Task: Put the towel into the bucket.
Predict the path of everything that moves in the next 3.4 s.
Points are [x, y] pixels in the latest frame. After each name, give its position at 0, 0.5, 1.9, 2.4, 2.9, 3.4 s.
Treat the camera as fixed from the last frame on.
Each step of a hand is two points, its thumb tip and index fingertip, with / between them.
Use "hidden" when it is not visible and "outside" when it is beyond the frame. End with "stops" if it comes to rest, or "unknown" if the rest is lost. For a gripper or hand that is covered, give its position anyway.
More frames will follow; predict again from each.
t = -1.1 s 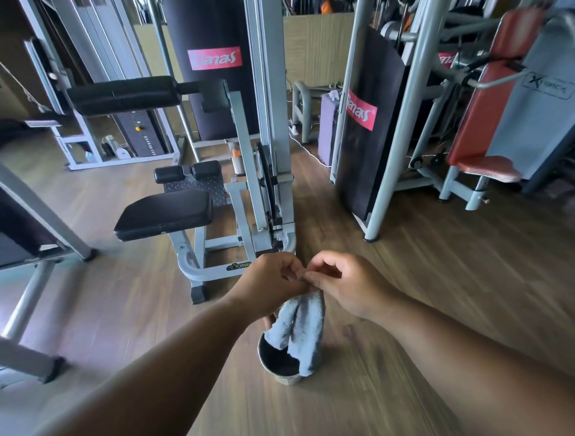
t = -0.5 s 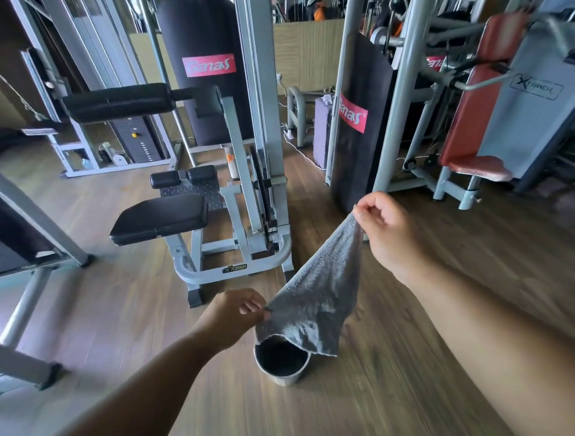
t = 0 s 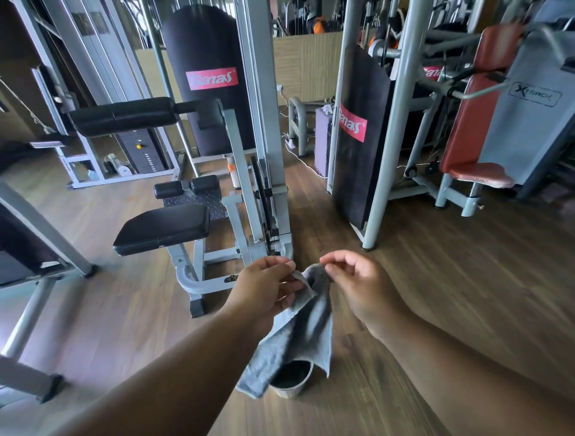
gray towel: [295, 331] [329, 300] [272, 330] [281, 342] [290, 369] [291, 372]
left hand: [292, 266]/[290, 263] [301, 262]/[305, 262] [242, 312]/[244, 308] [259, 339]/[262, 337] [273, 377]/[274, 377] [282, 386]/[283, 384]
right hand: [322, 270]/[318, 266] [332, 274]/[331, 277] [302, 304]/[302, 304] [303, 332]/[302, 332] [309, 366]/[308, 365] [316, 377]/[315, 376]

